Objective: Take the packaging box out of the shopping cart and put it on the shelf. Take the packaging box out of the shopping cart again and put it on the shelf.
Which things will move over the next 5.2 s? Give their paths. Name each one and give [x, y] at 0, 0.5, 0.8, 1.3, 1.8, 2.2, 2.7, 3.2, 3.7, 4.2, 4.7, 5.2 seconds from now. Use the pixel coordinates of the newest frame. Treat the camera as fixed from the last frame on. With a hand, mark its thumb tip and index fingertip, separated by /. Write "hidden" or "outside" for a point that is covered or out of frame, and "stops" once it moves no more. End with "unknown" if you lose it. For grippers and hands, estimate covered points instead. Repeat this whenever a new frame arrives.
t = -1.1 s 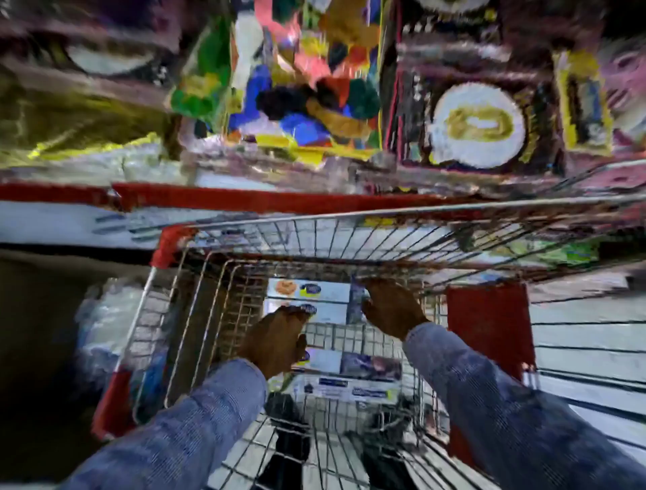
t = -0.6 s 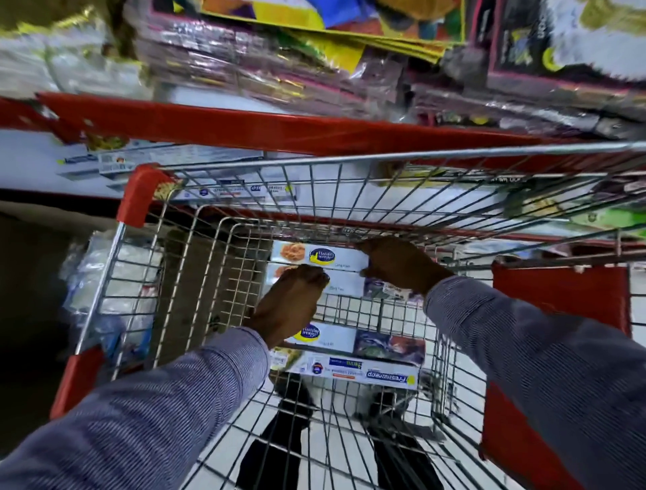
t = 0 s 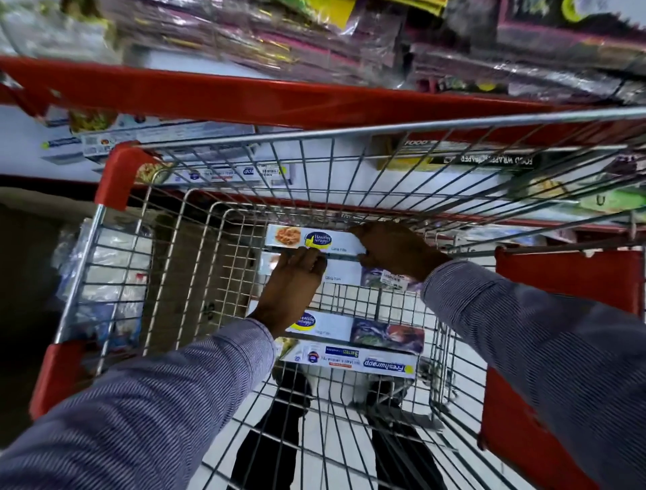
light blue cling film box: [339, 242] [350, 227] hidden hidden hidden hidden hidden hidden hidden hidden hidden hidden
light blue cling film box: [338, 272] [352, 299] [601, 391] hidden hidden hidden hidden hidden hidden hidden hidden hidden
left hand: [297, 290]/[311, 268] [302, 306]/[316, 274] [360, 412]/[384, 200] unknown
right hand: [360, 256]/[356, 223] [366, 249]/[367, 207] unknown

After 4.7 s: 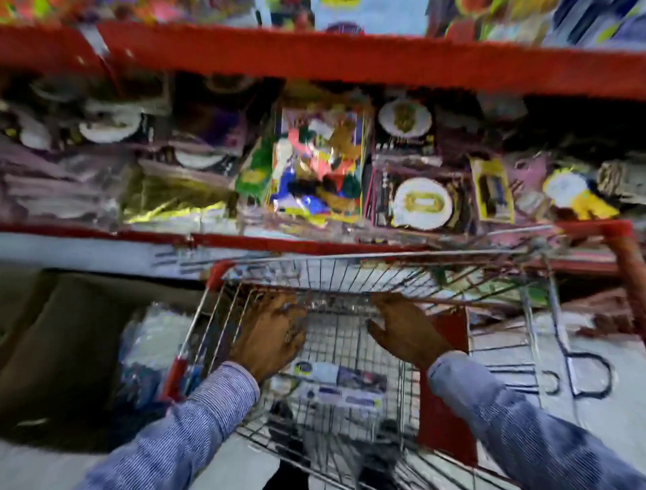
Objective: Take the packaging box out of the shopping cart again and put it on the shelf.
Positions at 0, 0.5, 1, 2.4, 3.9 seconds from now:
light blue cling film box: [334, 375] [324, 371] [336, 342] outside outside
white Freshwrapp foil box: [329, 396] [329, 396] [324, 394] outside outside
left hand: [300, 332]/[304, 318] [296, 372]/[302, 366] [307, 395]/[313, 383] [376, 6]/outside outside
right hand: [367, 320]/[368, 294] [329, 382]/[330, 358] [344, 353]/[345, 328] outside outside

